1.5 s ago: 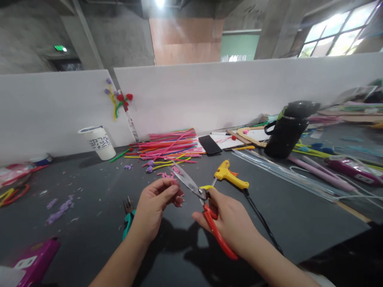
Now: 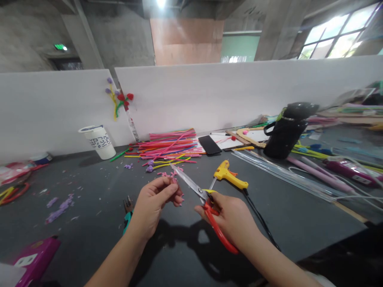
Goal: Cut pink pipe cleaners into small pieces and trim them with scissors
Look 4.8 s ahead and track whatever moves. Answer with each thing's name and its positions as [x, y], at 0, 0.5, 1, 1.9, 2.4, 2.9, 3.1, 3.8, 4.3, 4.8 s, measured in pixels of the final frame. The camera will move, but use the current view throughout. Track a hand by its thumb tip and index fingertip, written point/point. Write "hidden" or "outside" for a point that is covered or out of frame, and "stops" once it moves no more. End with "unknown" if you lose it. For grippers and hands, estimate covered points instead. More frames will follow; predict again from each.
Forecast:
red and yellow handled scissors: [203, 195] [211, 189] [202, 195] [204, 195] [197, 194] [191, 195] [191, 196] [198, 194] [198, 194] [194, 197]
small pink pipe cleaner piece: [174, 179] [196, 200] [196, 202] [197, 204] [170, 179] [164, 178] [164, 179] [168, 177] [172, 179] [164, 177]
left hand: [178, 186]/[178, 188] [197, 201]/[196, 206] [194, 214]/[199, 219] [199, 206]/[197, 211] [172, 182]/[172, 182] [169, 182]/[168, 181] [168, 181]/[168, 181] [168, 180]/[169, 180] [174, 183]/[174, 183] [164, 177]/[165, 176]
right hand: [200, 206]/[212, 211] [200, 201]/[202, 202] [202, 208]/[205, 210] [200, 206]/[202, 207] [193, 211]/[202, 204] [188, 209]/[200, 206] [188, 209]/[199, 207] [191, 204]/[202, 209] [192, 208]/[205, 208] [189, 212]/[205, 210]

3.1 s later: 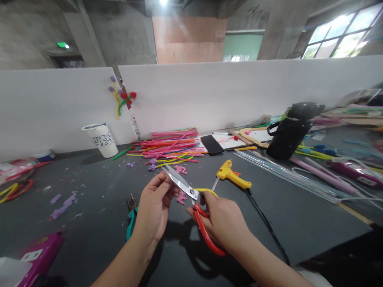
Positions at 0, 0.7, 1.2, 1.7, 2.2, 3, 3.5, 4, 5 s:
red and yellow handled scissors: [194, 195] [201, 193] [202, 193] [198, 196] [198, 196] [213, 183] [210, 183] [213, 183] [196, 197]
small pink pipe cleaner piece: [168, 177] [172, 175] [177, 177] [168, 175] [168, 175] [199, 198] [199, 199] [198, 198] [167, 177]
left hand: [173, 179]/[173, 179] [173, 178]/[173, 179] [179, 181]/[179, 182] [169, 176]/[170, 174] [168, 176]/[170, 174] [199, 199]/[198, 202] [200, 202]/[199, 205] [200, 200]/[201, 202] [171, 180]/[170, 179]
right hand: [192, 207]/[202, 206] [195, 203]/[206, 208] [196, 207]/[209, 207] [193, 211]/[209, 209] [194, 209]/[208, 208] [201, 197]/[204, 198] [200, 197]/[205, 200] [203, 194]/[205, 199] [193, 208]/[205, 210]

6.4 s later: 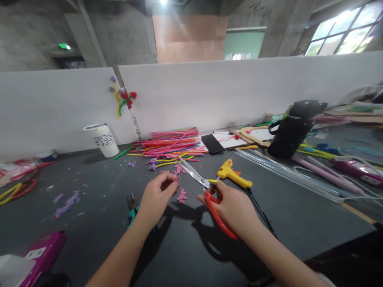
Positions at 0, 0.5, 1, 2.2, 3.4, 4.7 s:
red and yellow handled scissors: [205, 184] [209, 180] [206, 179] [198, 178] [196, 185] [196, 197]
small pink pipe cleaner piece: hidden hidden [178, 175] [192, 194] [175, 183] [165, 180]
left hand: [177, 184]/[178, 186] [174, 187]/[176, 192] [176, 181]/[180, 182] [191, 196]/[190, 192] [179, 186]/[179, 189] [168, 182]/[169, 180]
right hand: [201, 195]/[214, 197] [209, 191]/[217, 192] [208, 189]/[214, 188] [197, 194]/[196, 197] [195, 199]/[198, 194] [196, 208]/[207, 205]

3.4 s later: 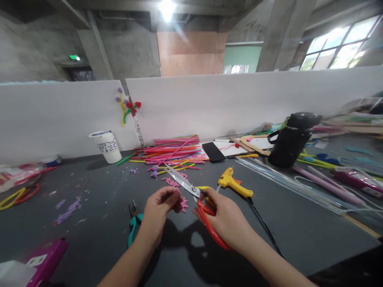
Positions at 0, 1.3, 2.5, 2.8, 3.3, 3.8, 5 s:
red and yellow handled scissors: [197, 193] [198, 205] [200, 202] [206, 196] [204, 197] [198, 203] [201, 208]
small pink pipe cleaner piece: [177, 191] [168, 187] [171, 184] [187, 198] [198, 213] [171, 186] [170, 187]
left hand: [182, 194]/[181, 197] [171, 190]/[172, 187] [173, 189]/[175, 189] [188, 201]/[191, 204] [198, 218]/[198, 215] [173, 190]/[174, 190] [173, 191]/[174, 192]
right hand: [197, 208]/[200, 202] [198, 217]/[208, 214] [197, 217]/[208, 214] [201, 208]/[207, 215] [201, 213]/[203, 215] [195, 223]/[204, 212] [201, 221]/[210, 221]

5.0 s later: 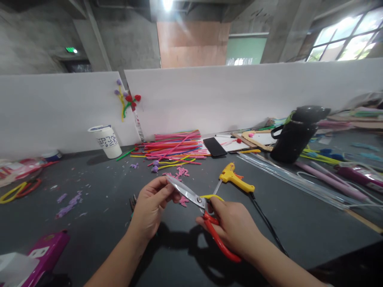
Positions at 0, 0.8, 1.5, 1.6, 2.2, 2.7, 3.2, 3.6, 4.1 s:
red and yellow handled scissors: [202, 203] [208, 190] [204, 194] [206, 193] [193, 200] [195, 201] [194, 202] [194, 203] [200, 199]
small pink pipe cleaner piece: [171, 181] [196, 204] [199, 208] [196, 205] [167, 181] [166, 177] [165, 177] [166, 177] [170, 178]
left hand: [174, 185]/[175, 186] [198, 207]/[198, 210] [201, 213]/[201, 211] [197, 206]/[196, 205] [174, 184]/[176, 185] [169, 182]/[171, 182] [168, 182]/[170, 183] [168, 182]/[171, 182] [172, 182]/[173, 182]
right hand: [202, 215]/[211, 215] [200, 204]/[203, 206] [200, 208]/[204, 209] [201, 205]/[205, 207] [191, 214]/[199, 208] [193, 215]/[201, 211] [191, 215]/[202, 214] [191, 216]/[202, 215] [194, 214]/[203, 212]

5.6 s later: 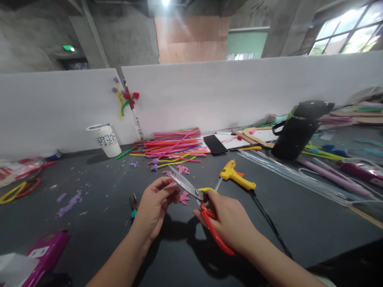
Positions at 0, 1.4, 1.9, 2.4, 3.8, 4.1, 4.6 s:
red and yellow handled scissors: [199, 195] [198, 199] [205, 195] [210, 186] [198, 198] [199, 199] [208, 194]
small pink pipe cleaner piece: [175, 181] [169, 178] [173, 177] [199, 207] [169, 177] [169, 177] [173, 178]
left hand: [177, 185]/[176, 185] [173, 183]/[173, 181] [174, 182]/[175, 183] [200, 210]/[202, 216] [174, 182]/[174, 183] stops
right hand: [197, 210]/[204, 204] [197, 211]/[208, 210] [198, 209]/[210, 208] [200, 201]/[201, 205] [196, 213]/[205, 210] [195, 213]/[206, 212] [200, 206]/[212, 209]

